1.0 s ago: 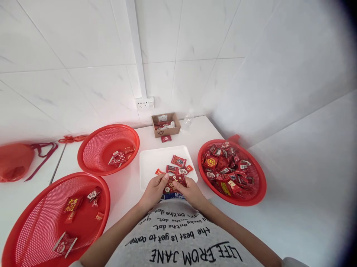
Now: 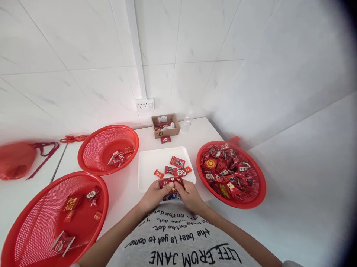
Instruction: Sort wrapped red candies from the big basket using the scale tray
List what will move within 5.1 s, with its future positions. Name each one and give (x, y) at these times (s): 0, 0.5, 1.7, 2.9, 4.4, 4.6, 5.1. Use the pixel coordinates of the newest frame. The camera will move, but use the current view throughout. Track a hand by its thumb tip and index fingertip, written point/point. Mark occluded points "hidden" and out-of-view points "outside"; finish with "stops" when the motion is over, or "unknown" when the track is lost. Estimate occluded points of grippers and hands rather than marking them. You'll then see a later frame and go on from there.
dark red candy packet with gold lettering: (171, 184) (170, 182) (175, 185) (174, 186) (126, 155) stops
red candy packet with black character on white circle: (177, 162) (177, 162) (177, 162) (177, 162) (176, 161) (177, 161) (166, 177)
left hand: (174, 183)/(176, 189) (173, 181)/(171, 193) (170, 180)/(171, 198) (173, 182)/(177, 197) (130, 156)/(131, 157) (139, 160)/(141, 162) (165, 180)/(167, 179)
right hand: (174, 181)/(175, 191) (173, 183)/(176, 194) (170, 184)/(171, 196) (177, 182)/(174, 197) (180, 163)/(180, 158) (179, 163)/(179, 157) (170, 179)/(165, 180)

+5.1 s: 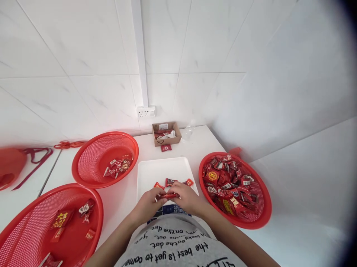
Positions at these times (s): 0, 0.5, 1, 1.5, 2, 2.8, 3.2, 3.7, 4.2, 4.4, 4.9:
red candy packet with black character on white circle: (168, 196) (180, 210) (183, 221) (183, 212) (180, 204) (175, 200) (179, 208) stops
left hand: (167, 199)/(168, 197) (177, 209)/(177, 215) (187, 223)/(184, 224) (188, 215)/(187, 217) (182, 205)/(182, 213) (174, 200)/(175, 199) (178, 206)/(179, 213) (184, 215)/(188, 216) (188, 223)/(189, 215) (186, 219)/(187, 219) (182, 211)/(188, 214)
right hand: (172, 197)/(167, 197) (176, 210)/(177, 212) (185, 209)/(184, 221) (184, 222)/(172, 206) (176, 210)/(168, 212) (174, 204)/(170, 201) (175, 214)/(171, 214) (177, 215)/(171, 216) (179, 212)/(176, 218) (181, 207)/(178, 215) (180, 206)/(172, 213)

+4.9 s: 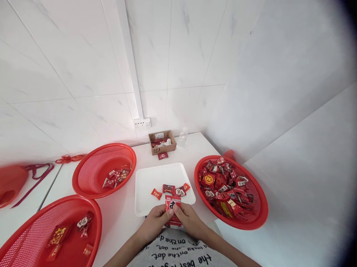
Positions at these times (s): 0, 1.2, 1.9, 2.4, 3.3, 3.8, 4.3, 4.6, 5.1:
red candy packet with black character on white circle: (173, 207) (173, 209) (168, 210) (170, 212) (175, 188) (171, 189) (174, 188) (177, 189) (186, 183)
left hand: (174, 208)/(181, 213) (174, 208)/(180, 218) (171, 205)/(176, 210) (166, 200)/(175, 204) (176, 181)/(181, 189) (173, 179)/(178, 191) (175, 181)/(180, 188) (180, 190)/(183, 198) (191, 185)/(191, 193)
right hand: (173, 204)/(166, 214) (168, 213)/(163, 215) (168, 212)/(161, 212) (168, 206)/(164, 211) (174, 188)/(171, 189) (172, 188)/(168, 191) (174, 186)/(169, 186) (177, 187)/(172, 191) (189, 174)/(183, 182)

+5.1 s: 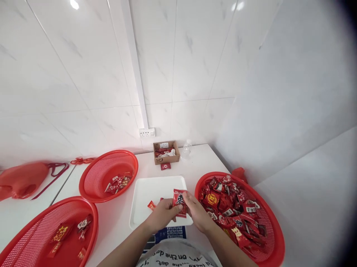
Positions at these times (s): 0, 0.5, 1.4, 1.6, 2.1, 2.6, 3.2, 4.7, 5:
red candy packet with black character on white circle: (180, 202) (196, 196) (179, 204) (174, 207) (169, 212) (168, 211) (167, 204) (166, 214) (165, 211)
left hand: (184, 205)/(184, 214) (192, 205)/(191, 213) (177, 209)/(177, 219) (173, 213)/(173, 224) (168, 221)/(166, 231) (167, 214)/(171, 220) (166, 206)/(170, 213) (169, 204)/(170, 211) (170, 199)/(166, 208)
right hand: (183, 192)/(177, 200) (194, 189)/(190, 195) (178, 198)/(176, 203) (173, 198)/(174, 207) (166, 204)/(169, 213) (165, 205)/(166, 217) (167, 198)/(166, 210) (162, 217)/(156, 214) (162, 216)/(158, 209)

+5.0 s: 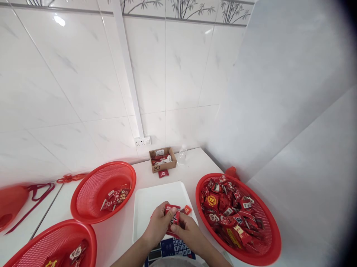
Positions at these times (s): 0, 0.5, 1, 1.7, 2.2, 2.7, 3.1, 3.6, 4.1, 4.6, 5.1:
red candy packet with black character on white circle: (173, 219) (173, 208) (172, 207) (173, 209) (174, 210) (174, 208) (174, 212) (175, 215) (174, 212) (168, 209) (168, 208)
left hand: (176, 206)/(172, 215) (175, 208)/(179, 222) (173, 205)/(178, 217) (178, 222)/(177, 231) (180, 222)/(177, 234) (173, 207)/(174, 212) (172, 207)/(171, 214) (174, 206)/(172, 216) (177, 210)/(176, 218) (173, 207)/(174, 217) (173, 205)/(174, 218)
right hand: (170, 225)/(165, 218) (174, 207)/(167, 216) (173, 204)/(169, 215) (172, 207)/(175, 214) (172, 208)/(178, 216) (174, 204)/(172, 209) (174, 202)/(176, 212) (174, 203)/(174, 213) (176, 201)/(175, 210) (171, 207)/(174, 218) (171, 208)/(171, 218)

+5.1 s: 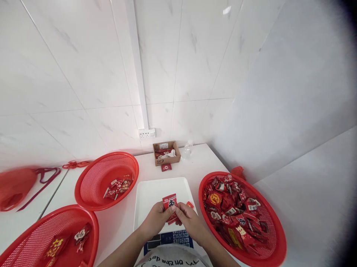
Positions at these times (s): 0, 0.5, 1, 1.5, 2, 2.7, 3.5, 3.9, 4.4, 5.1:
red candy packet with black character on white circle: (171, 205) (173, 202) (172, 202) (173, 204) (173, 207) (175, 209) (175, 214) (176, 215) (174, 216) (170, 225)
left hand: (177, 203)/(177, 216) (177, 208)/(176, 219) (174, 207)/(176, 213) (177, 208)/(179, 215) (172, 204)/(173, 207) (175, 203)/(177, 209) (177, 205)/(177, 212) (178, 211)/(181, 218) (178, 213)/(183, 218) (171, 221)/(176, 235)
right hand: (175, 206)/(173, 215) (175, 206)/(173, 208) (174, 206)/(169, 208) (174, 206)/(171, 210) (174, 207)/(173, 211) (175, 208)/(169, 210) (175, 205)/(169, 208) (175, 204)/(170, 210) (175, 210)/(169, 210) (165, 226)/(160, 231)

